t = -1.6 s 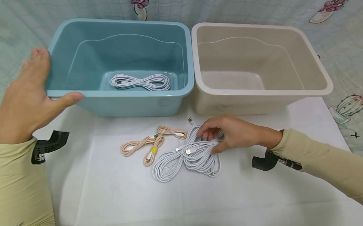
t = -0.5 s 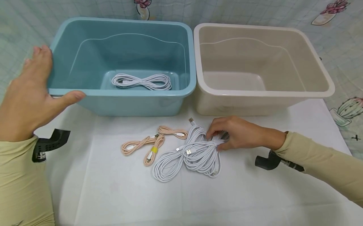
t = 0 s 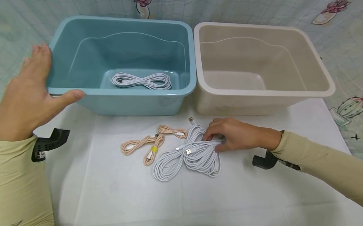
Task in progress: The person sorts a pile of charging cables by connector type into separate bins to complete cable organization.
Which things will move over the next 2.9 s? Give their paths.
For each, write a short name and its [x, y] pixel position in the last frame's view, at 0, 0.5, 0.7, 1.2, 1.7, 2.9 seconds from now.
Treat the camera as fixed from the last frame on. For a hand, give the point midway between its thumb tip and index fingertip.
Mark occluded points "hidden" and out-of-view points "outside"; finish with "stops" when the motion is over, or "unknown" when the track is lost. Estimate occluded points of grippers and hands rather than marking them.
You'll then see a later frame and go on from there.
coiled white USB cable: [208, 147] [208, 147] [206, 146] [203, 146] [198, 143] hidden
right hand: [208, 147] [208, 150] [208, 150] [205, 150] [199, 148] unknown

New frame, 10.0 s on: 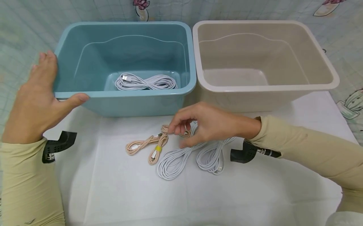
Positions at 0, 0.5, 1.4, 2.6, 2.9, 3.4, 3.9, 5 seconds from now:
coiled white USB cable: [184, 152] [184, 152] [183, 150] [183, 151] [183, 151] [183, 150] [185, 149] [178, 141]
right hand: [174, 142] [178, 148] [182, 153] [183, 153] [183, 153] [184, 152] [185, 149] [185, 137]

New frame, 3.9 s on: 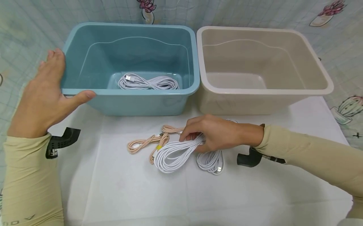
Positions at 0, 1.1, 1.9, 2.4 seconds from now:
coiled white USB cable: [188, 146] [186, 135] [179, 107] hidden
right hand: [188, 147] [189, 134] [188, 106] unknown

